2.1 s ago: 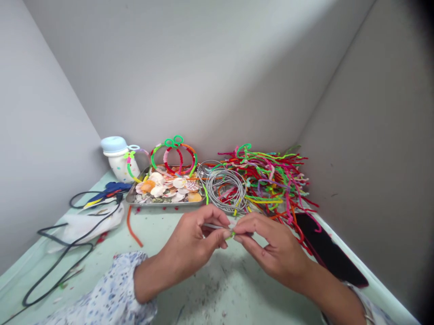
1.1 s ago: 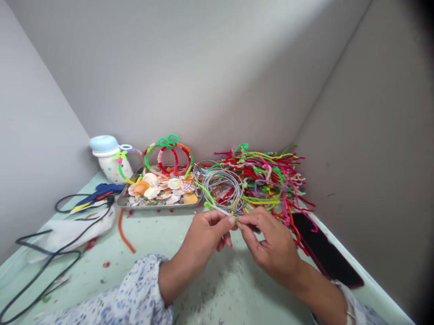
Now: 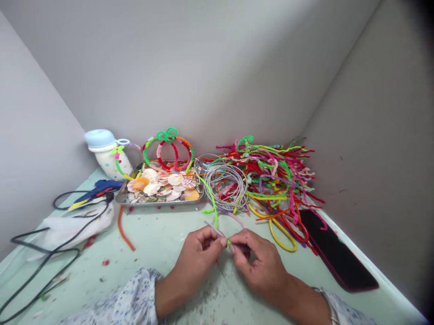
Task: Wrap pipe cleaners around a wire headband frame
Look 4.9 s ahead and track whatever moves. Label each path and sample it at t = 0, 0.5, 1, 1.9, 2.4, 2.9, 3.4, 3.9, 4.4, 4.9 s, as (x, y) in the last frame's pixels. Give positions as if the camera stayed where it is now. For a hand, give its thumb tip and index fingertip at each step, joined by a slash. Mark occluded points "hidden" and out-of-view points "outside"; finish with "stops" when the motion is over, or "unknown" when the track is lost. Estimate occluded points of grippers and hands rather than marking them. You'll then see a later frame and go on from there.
lime green pipe cleaner: (214, 206) (215, 207) (215, 208) (182, 236) (158, 286) (171, 291) (152, 272) (151, 279) (167, 226) (184, 210)
left hand: (229, 239)/(224, 249) (230, 241)/(225, 248) (226, 245)/(231, 243) (228, 241)/(224, 235) (226, 235)/(228, 230) (229, 239)/(228, 240) (230, 242)/(228, 245) (228, 242)/(231, 243) (227, 243)/(231, 245) (232, 245)/(232, 249)
right hand: (235, 247)/(229, 246) (236, 246)/(229, 245) (242, 243)/(235, 240) (253, 230)/(248, 229) (244, 241)/(237, 240) (240, 248)/(233, 247) stops

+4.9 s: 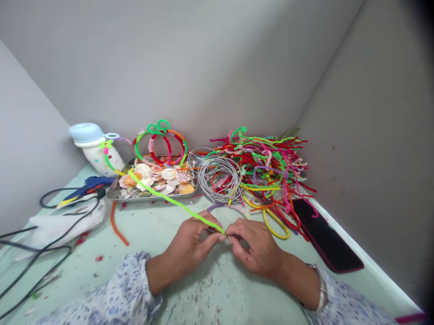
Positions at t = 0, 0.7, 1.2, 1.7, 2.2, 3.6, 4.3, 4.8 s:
lime green pipe cleaner: (176, 203) (195, 196) (198, 196) (204, 201) (209, 197) (210, 199) (210, 200) (203, 200)
left hand: (225, 235)/(225, 239) (224, 233)/(220, 242) (224, 232)/(217, 241) (221, 234)/(214, 241) (223, 230)/(218, 237) (221, 230)/(225, 230) (222, 231)/(227, 230) (222, 234)/(226, 236)

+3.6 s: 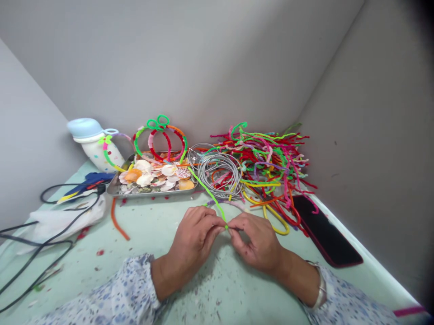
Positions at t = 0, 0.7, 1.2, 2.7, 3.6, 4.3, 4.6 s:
lime green pipe cleaner: (210, 194) (210, 195) (203, 195) (204, 196) (209, 194) (205, 198) (172, 205)
left hand: (221, 225)/(225, 225) (222, 226)/(227, 225) (222, 228)/(226, 231) (223, 226)/(225, 235) (218, 228)/(225, 217) (219, 224)/(223, 206) (212, 223)/(220, 209)
right hand: (233, 229)/(229, 231) (234, 230)/(229, 230) (235, 232)/(228, 231) (233, 233)/(226, 231) (245, 218)/(241, 214) (245, 224)/(240, 220) (249, 216)/(244, 212)

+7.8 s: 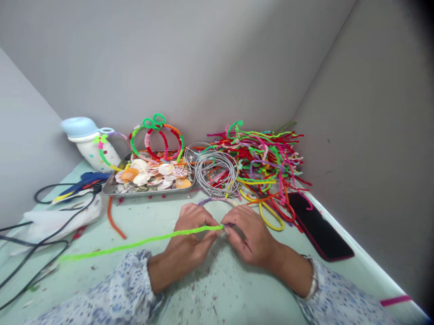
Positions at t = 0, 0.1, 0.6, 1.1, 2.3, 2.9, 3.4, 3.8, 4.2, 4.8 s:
lime green pipe cleaner: (146, 241) (163, 218) (187, 199) (186, 196) (188, 198) (188, 196) (190, 197) (186, 195) (192, 195) (191, 195)

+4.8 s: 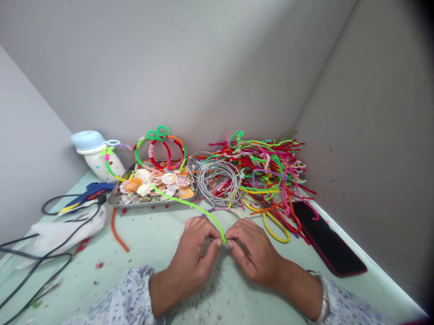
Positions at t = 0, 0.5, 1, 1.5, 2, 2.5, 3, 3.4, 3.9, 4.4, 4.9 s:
right hand: (233, 242)/(227, 243) (233, 241)/(228, 242) (232, 242)/(228, 242) (233, 243)/(228, 244) (232, 240)/(228, 233) (232, 242)/(228, 245) stops

